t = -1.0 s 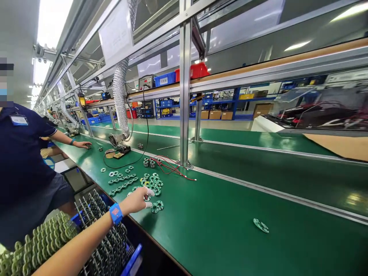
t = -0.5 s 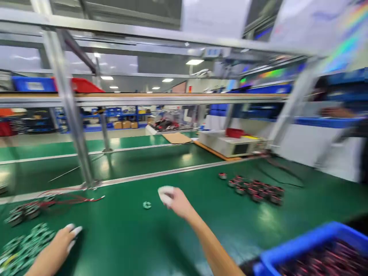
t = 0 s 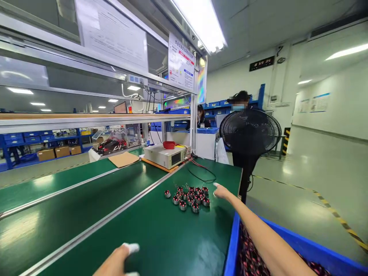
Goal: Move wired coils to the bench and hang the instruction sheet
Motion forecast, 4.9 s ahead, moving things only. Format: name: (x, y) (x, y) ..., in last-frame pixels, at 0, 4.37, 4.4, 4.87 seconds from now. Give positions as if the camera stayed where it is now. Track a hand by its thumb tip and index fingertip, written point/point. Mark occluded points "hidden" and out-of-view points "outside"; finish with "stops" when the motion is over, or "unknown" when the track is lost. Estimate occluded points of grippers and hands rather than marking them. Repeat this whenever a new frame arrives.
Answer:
cluster of red and black wired coils: (190, 198) outside outside outside
right hand: (207, 182)/(208, 183) outside outside outside

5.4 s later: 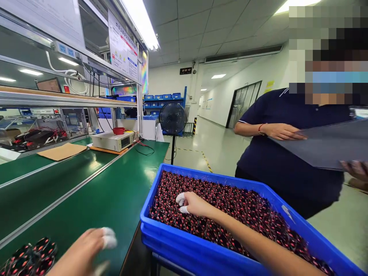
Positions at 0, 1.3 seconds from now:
left hand: (100, 261)/(111, 251) (160, 212)/(160, 204)
right hand: (183, 210)/(176, 205) (171, 222)/(169, 215)

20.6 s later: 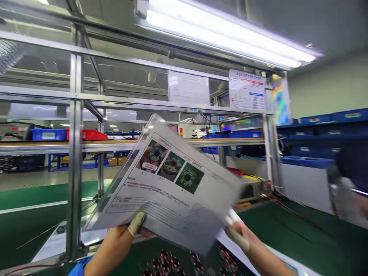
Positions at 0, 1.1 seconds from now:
laminated instruction sheet with photos: (167, 188) (134, 80)
left hand: (141, 215)/(143, 236) (112, 88)/(108, 87)
right hand: (225, 228)/(217, 220) (154, 83)/(155, 85)

